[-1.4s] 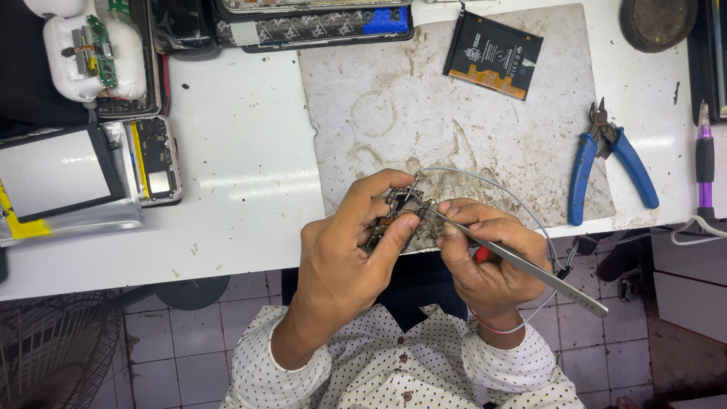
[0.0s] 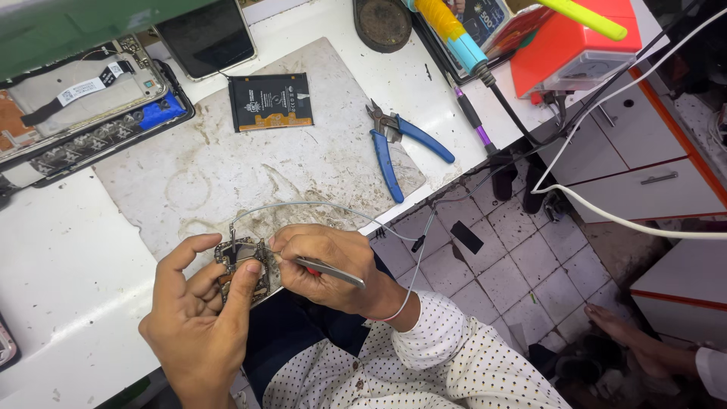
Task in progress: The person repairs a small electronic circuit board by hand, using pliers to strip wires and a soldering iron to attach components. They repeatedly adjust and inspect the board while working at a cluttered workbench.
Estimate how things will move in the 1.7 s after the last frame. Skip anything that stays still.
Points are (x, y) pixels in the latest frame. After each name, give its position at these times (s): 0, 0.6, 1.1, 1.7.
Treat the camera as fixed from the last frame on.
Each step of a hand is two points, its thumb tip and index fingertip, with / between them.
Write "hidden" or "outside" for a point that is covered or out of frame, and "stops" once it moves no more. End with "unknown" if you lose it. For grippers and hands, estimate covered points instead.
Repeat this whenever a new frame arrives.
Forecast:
small circuit board with grey wire attached: (242, 265) (244, 271) (240, 272) (251, 230)
metal tweezers: (320, 268) (313, 275) (313, 277) (334, 196)
left hand: (251, 265)/(213, 239) (253, 276)/(215, 251) (243, 273)/(209, 257) (257, 236)/(220, 203)
right hand: (276, 255)/(289, 247) (283, 269)/(291, 256) (282, 258)/(291, 239) (277, 211)/(281, 198)

